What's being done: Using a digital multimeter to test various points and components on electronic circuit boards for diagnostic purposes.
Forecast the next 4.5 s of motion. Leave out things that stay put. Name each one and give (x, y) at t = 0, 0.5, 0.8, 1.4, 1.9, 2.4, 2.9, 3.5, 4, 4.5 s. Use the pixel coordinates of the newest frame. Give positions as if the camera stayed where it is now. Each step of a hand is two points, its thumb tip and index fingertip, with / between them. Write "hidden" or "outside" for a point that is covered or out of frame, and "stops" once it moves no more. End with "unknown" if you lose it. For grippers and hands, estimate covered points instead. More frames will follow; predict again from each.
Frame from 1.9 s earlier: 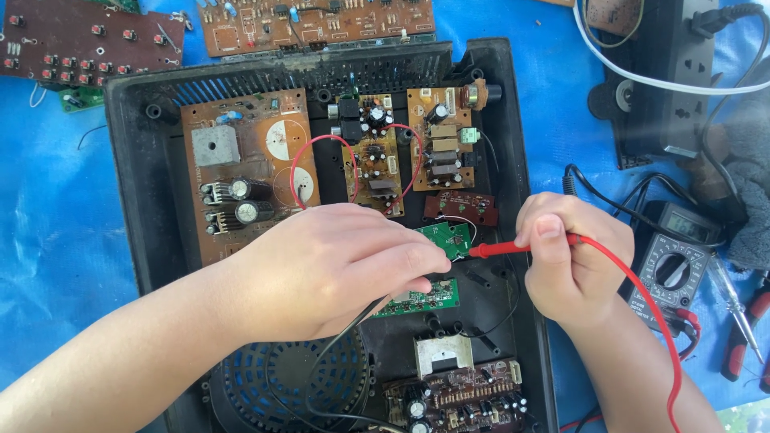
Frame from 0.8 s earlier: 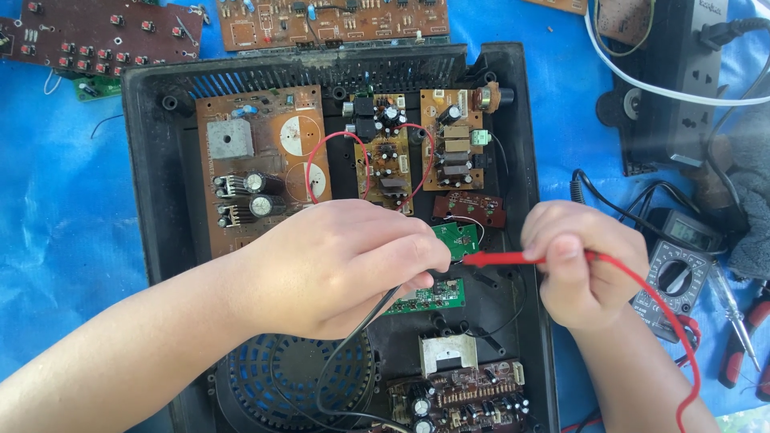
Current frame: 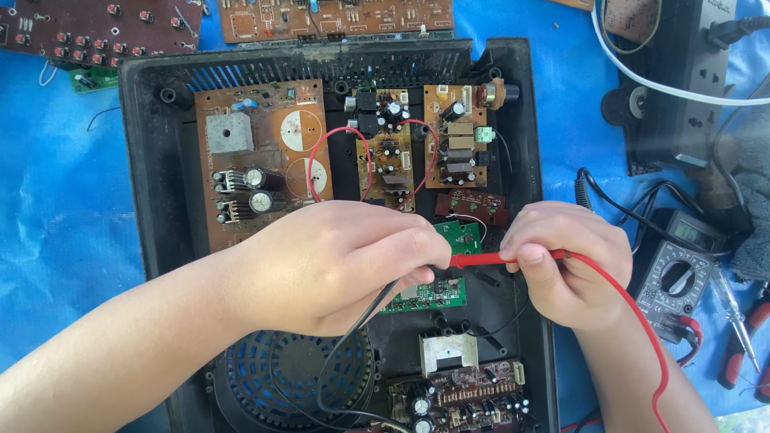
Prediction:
red multimeter test probe: (493, 259) (492, 259) (491, 259) (492, 265) (491, 265) (493, 266) (485, 280) (476, 284) stops
black multimeter test probe: (389, 289) (388, 292) (389, 292) (388, 313) hidden hidden hidden hidden hidden hidden
left hand: (427, 273)/(431, 264) (423, 271)/(431, 265) (424, 273)/(432, 267) (425, 280)/(427, 274) (425, 274)/(426, 273) (428, 274)/(427, 277) (434, 277)/(425, 287) (411, 248)/(414, 258) stops
right hand: (526, 246)/(505, 254) (522, 248)/(505, 253) (520, 247)/(506, 253) (517, 258)/(507, 264) (513, 256)/(504, 265) (516, 259)/(505, 265) (499, 293)/(495, 283) (493, 302)/(493, 294) (505, 295)/(498, 284) (504, 299)/(498, 284)

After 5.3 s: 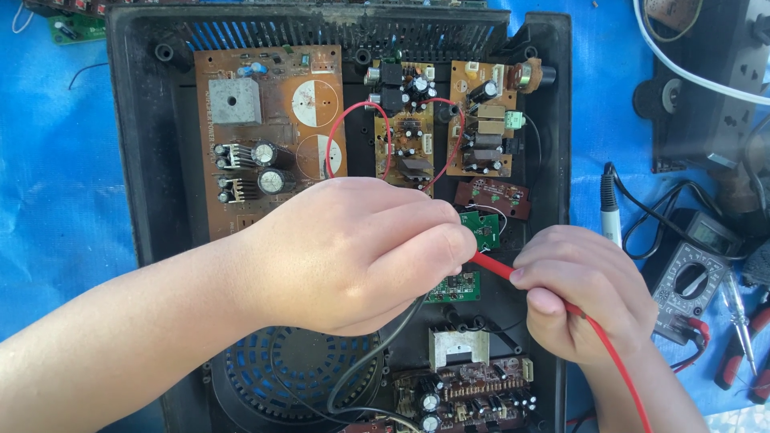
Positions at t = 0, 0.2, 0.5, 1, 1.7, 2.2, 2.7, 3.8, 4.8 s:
red multimeter test probe: (505, 272) (504, 273) (508, 271) (503, 267) (504, 267) (502, 270) (480, 276) (514, 299) (507, 256)
left hand: (446, 247)/(450, 251) (445, 250)/(450, 251) (447, 251)/(452, 255) (443, 255)/(453, 257) (448, 257)/(441, 262) (462, 268)/(446, 274) (421, 236)/(430, 247) (445, 265)/(432, 270) (449, 253)/(448, 258)
right hand: (532, 296)/(520, 276) (531, 297)/(519, 277) (540, 292)/(524, 275) (532, 286)/(521, 272) (532, 289)/(519, 272) (525, 297)/(515, 273) (496, 317)/(486, 283) (493, 313)/(483, 278) (540, 267)/(525, 261)

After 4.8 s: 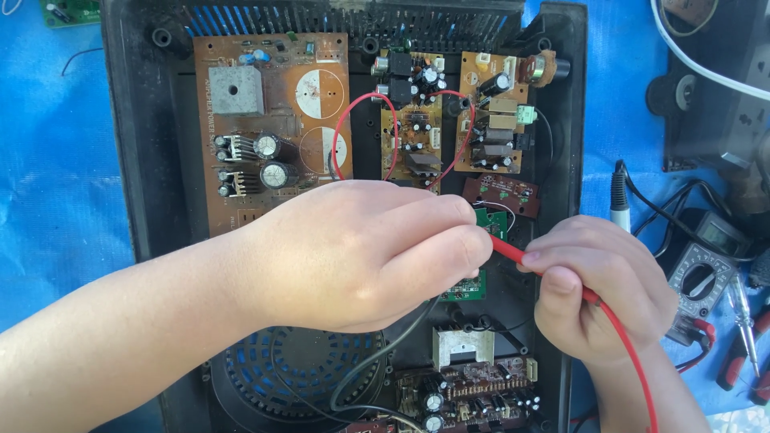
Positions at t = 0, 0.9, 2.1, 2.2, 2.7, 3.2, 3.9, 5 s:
red multimeter test probe: (517, 255) (519, 279) (495, 287) (501, 285) (503, 272) (516, 269) (519, 257) (515, 258)
left hand: (459, 253)/(458, 257) (450, 260)/(452, 262) (441, 270)/(441, 280) (449, 279)/(441, 282) (447, 263)/(448, 284) (451, 275)/(450, 296) (445, 272)/(448, 291) (447, 272)/(445, 286)
right hand: (553, 268)/(535, 261) (560, 293)/(540, 281) (516, 320)/(504, 290) (527, 314)/(513, 289) (551, 287)/(520, 277) (579, 251)/(532, 267) (589, 229)/(541, 251) (583, 231)/(537, 249)

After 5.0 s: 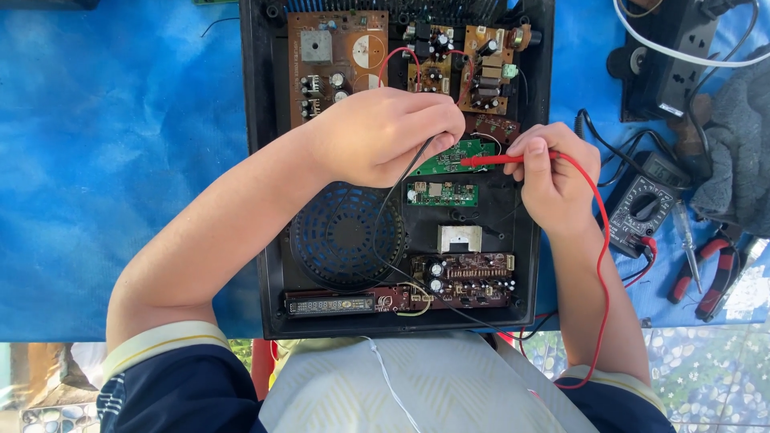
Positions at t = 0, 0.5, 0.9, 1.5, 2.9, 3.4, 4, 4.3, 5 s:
black multimeter test probe: (425, 146) (425, 143) (424, 143) (427, 152) (431, 150) (435, 174) stops
left hand: (446, 128)/(446, 146) (446, 127)/(449, 145) (447, 130)/(450, 147) (448, 140)/(453, 154) (452, 140)/(457, 134) (469, 173)/(472, 154) (466, 172)/(467, 156) (464, 167)/(465, 150) (462, 167)/(463, 152)
right hand: (539, 136)/(512, 155) (538, 137)/(511, 156) (533, 136)/(510, 155) (525, 141)/(505, 163) (514, 159)/(504, 161) (527, 153)/(511, 166) (533, 155)/(516, 169) (533, 150)/(515, 167) (527, 151)/(512, 168)

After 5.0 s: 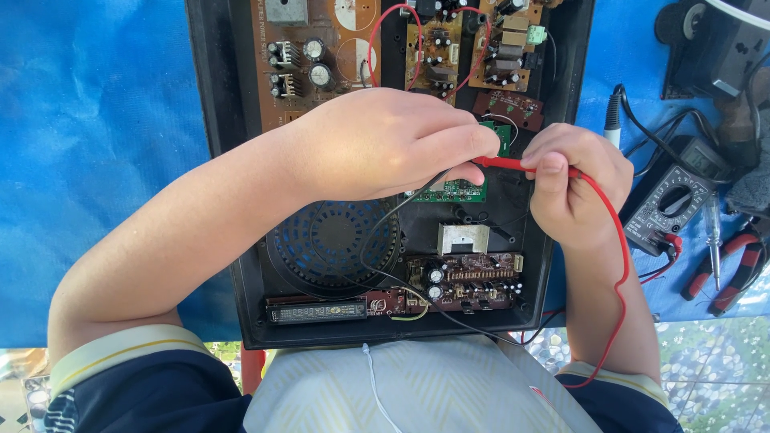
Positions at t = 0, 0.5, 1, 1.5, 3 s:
left hand: (471, 168)/(474, 151) (482, 161)/(480, 133) (478, 153)/(479, 130) (478, 157)/(474, 136) (474, 160)/(469, 144)

